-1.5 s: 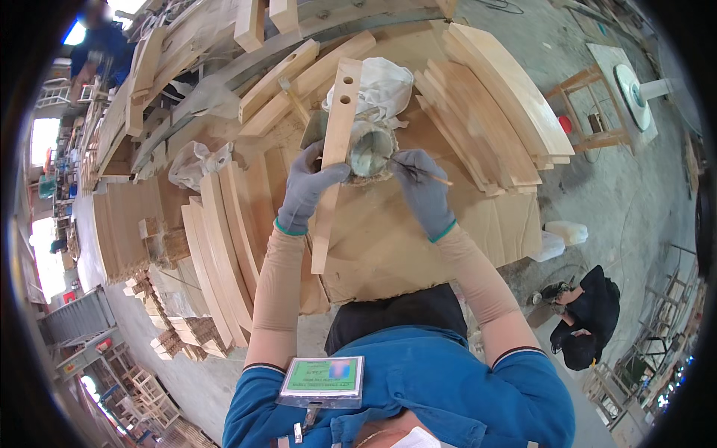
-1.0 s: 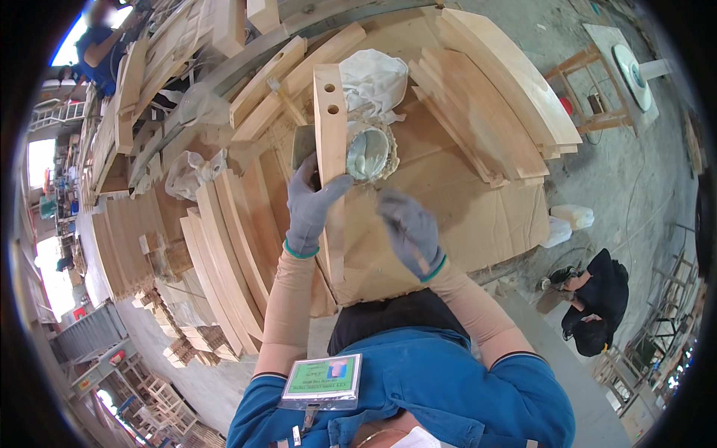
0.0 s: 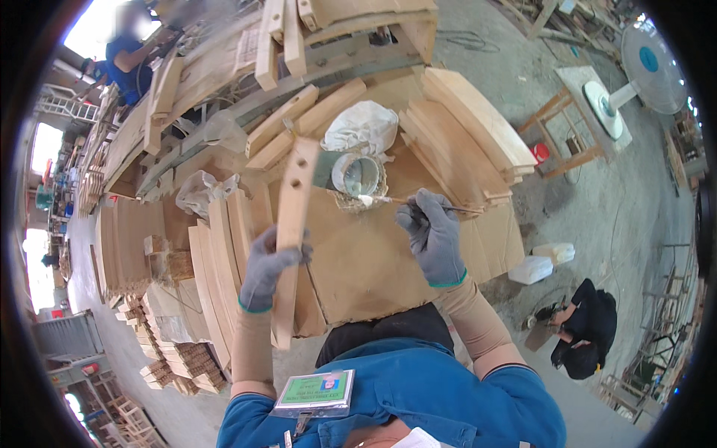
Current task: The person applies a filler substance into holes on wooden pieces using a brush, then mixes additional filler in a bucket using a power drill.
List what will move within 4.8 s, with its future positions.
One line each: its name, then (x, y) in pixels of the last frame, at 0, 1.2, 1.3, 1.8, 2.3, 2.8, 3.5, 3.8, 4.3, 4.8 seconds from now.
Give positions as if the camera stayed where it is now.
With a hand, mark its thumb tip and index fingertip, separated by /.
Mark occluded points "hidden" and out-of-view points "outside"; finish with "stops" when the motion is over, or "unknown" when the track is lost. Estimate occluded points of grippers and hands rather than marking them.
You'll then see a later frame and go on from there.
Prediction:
thin glue brush: (417, 203) (426, 265) (422, 267) (409, 265) (382, 211) (367, 176) (420, 222) (422, 260) (436, 229) (386, 264)
long curved wooden piece with two holes: (290, 235) (330, 316) (330, 317) (326, 309) (332, 305) (332, 311) (312, 312) (314, 319) (325, 304) (295, 125)
left hand: (298, 257)/(303, 229) (339, 347)/(337, 309) (339, 347)/(337, 308) (336, 331)/(334, 298) (345, 328)/(336, 291) (344, 329)/(336, 300) (329, 337)/(329, 305) (329, 348)/(331, 310) (340, 332)/(338, 296) (278, 73)/(293, 71)
right hand: (425, 198)/(424, 199) (413, 270)/(432, 267) (413, 273)/(432, 269) (412, 265)/(421, 262) (335, 253)/(360, 248) (327, 228)/(357, 218) (418, 227)/(436, 228) (396, 253)/(421, 261) (399, 220)/(422, 223) (363, 256)/(378, 200)

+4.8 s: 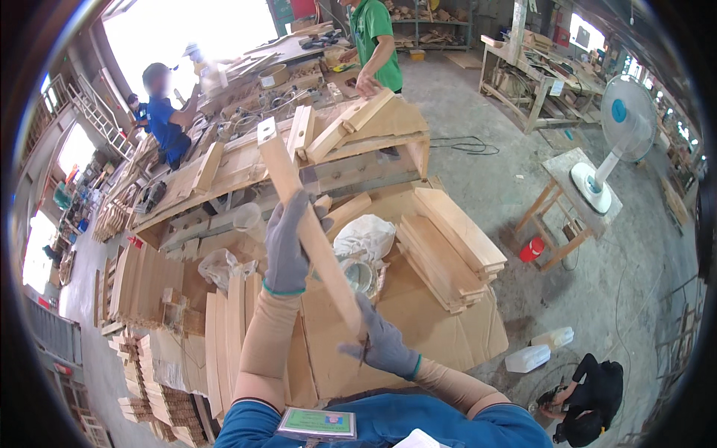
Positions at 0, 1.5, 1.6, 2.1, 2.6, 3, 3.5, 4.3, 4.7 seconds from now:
thin glue brush: (367, 339) (466, 206) (479, 230) (479, 238) (440, 263) (402, 286) (398, 283) (393, 294) (389, 307)
long curved wooden piece with two holes: (310, 233) (392, 124) stops
short angled wooden piece with three holes: (459, 226) (459, 226) (447, 219) (442, 222) (294, 319) (315, 288) (333, 283) stops
left hand: (302, 200)/(312, 198) (258, 299)/(258, 288) (267, 299)/(267, 288) (329, 318)/(330, 298) (287, 306)/(310, 299) (309, 284)/(321, 278) (335, 287)/(337, 280) (339, 288)/(338, 279) (333, 284)/(335, 280)
right hand: (351, 333)/(365, 292) (445, 220)/(462, 191) (458, 247)/(475, 214) (453, 258)/(473, 231) (336, 345)/(335, 314) (392, 285)/(392, 284) (380, 282)/(382, 280) (382, 294)/(384, 291) (389, 303)/(388, 300)

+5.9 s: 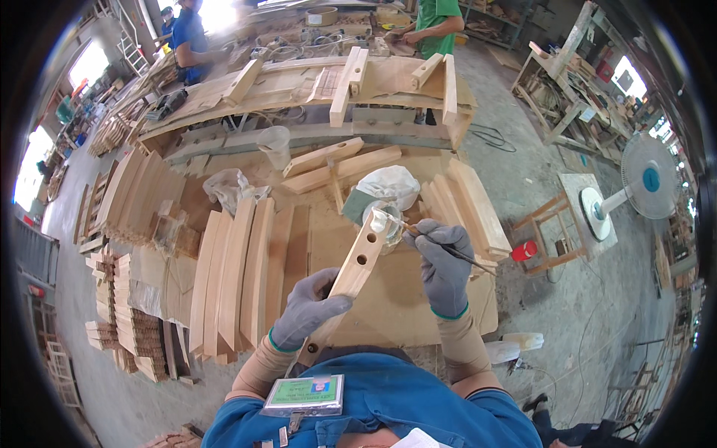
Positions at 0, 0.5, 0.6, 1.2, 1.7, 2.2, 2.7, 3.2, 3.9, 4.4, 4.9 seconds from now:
thin glue brush: (439, 245) (418, 264) (419, 264) (408, 203) (415, 190) (429, 222) (427, 254) (444, 246) (431, 178) (443, 85) (442, 81)
short angled wooden piece with three holes: (347, 286) (340, 282) (341, 281) (338, 280) (338, 281) (333, 281) (337, 283) (335, 254) (421, 135) (440, 78) (432, 71)
left hand: (348, 301)/(350, 278) (345, 289)/(343, 273) (345, 288)/(343, 273) (348, 287)/(341, 270) (347, 295)/(341, 273) (339, 292)/(338, 273) (341, 291)/(349, 280) (342, 255)/(349, 249) (364, 156)/(360, 145) (306, 186)/(304, 179) (311, 190)/(310, 184)
right hand: (423, 243)/(434, 238) (405, 268)/(417, 263) (404, 265)/(414, 262) (368, 222)/(389, 225) (374, 211)/(391, 210) (392, 231)/(405, 223) (402, 244)/(419, 248) (419, 240)/(428, 229) (410, 182)/(437, 153) (428, 87)/(447, 74) (430, 78)/(435, 69)

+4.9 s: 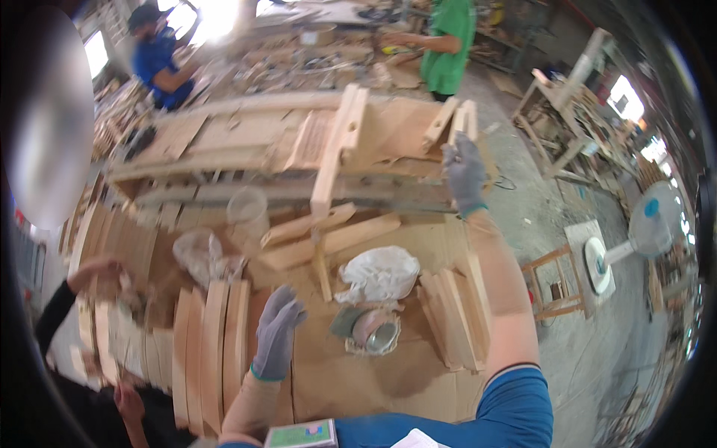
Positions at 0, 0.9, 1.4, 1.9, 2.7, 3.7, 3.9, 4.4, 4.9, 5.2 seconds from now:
thin glue brush: (468, 151) (441, 397) (437, 412) (433, 392) (427, 362) (404, 361) (395, 387) (401, 370) (442, 385) (457, 415)
long curved wooden piece with two holes: (235, 342) (243, 344) (245, 323) (333, 369) (315, 320) (331, 318) (328, 319) (327, 318) (293, 366) (319, 390)
left hand: (292, 306)/(290, 288) (264, 401)/(230, 385) (252, 365)/(235, 356) (283, 392)/(288, 384) (337, 347)/(338, 326) (354, 354)/(346, 327) (353, 354)/(343, 328) (354, 354)/(345, 327) (319, 421)/(319, 391) outside/(334, 422)
right hand: (453, 146)/(461, 133) (422, 391)/(416, 385) (414, 409)/(416, 402) (383, 445)/(346, 412) (420, 358)/(418, 357) (386, 358)/(390, 355) (384, 374)/(388, 371) (393, 365)/(394, 360) (446, 376)/(443, 382) (461, 405)/(455, 412)

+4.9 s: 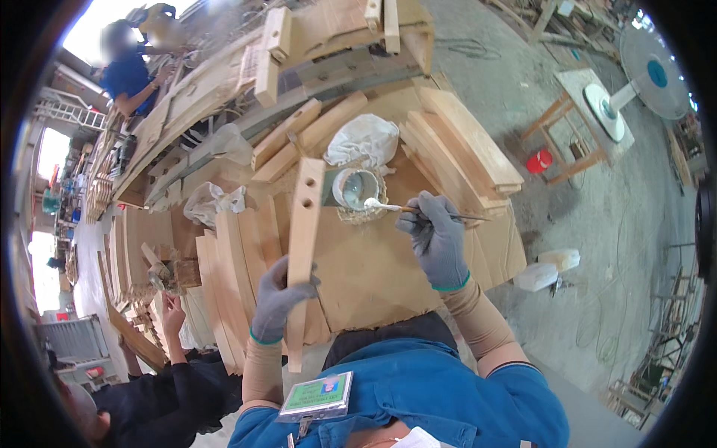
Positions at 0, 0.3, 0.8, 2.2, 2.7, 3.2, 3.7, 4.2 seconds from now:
thin glue brush: (428, 212) (431, 224) (431, 228) (382, 185) (382, 164) (400, 192) (360, 255) (422, 243)
long curved wooden piece with two holes: (301, 258) (325, 275) (329, 286) (328, 291) (327, 292) (322, 282) (307, 285) (310, 277)
left hand: (312, 289)/(311, 259) (329, 326)/(327, 286) (332, 344)/(329, 300) (335, 333)/(326, 296) (338, 345)/(326, 304) (334, 338)/(327, 300) (315, 350)/(318, 307) (320, 335)/(319, 296)
right hand: (429, 200)/(426, 207) (429, 208)/(425, 219) (414, 224)/(426, 219) (327, 244)/(357, 234) (329, 227)/(362, 212) (340, 239)/(360, 225) (358, 262)/(380, 265) (377, 221)/(390, 229)

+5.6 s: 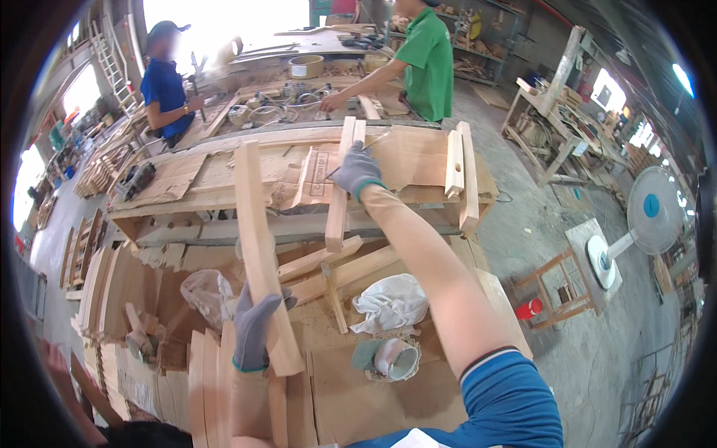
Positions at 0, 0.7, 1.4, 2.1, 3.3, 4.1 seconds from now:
thin glue brush: (356, 157) (423, 150) (502, 266) (446, 436) (444, 353) (476, 377)
long curved wooden piece with two holes: (259, 258) (307, 217) (363, 181) stops
pair of long and short wooden pieces: (345, 174) (417, 169) (416, 176) stops
short angled wooden piece with three holes: (500, 302) (500, 302) (500, 302) (378, 384) (315, 403) (315, 403)
small hammer with wooden handle: (334, 297) (334, 297) (334, 297) hidden (325, 300) (452, 394)
left hand: (277, 298)/(269, 274) (307, 238)/(311, 229) (350, 202)/(341, 186) (416, 432)/(394, 392) (334, 324)/(312, 315) (405, 424)/(409, 425)
right hand: (331, 172)/(364, 141) (406, 163)/(424, 148) (476, 276)/(500, 242) (420, 447)/(435, 414) (435, 354)/(436, 331) (438, 388)/(443, 384)

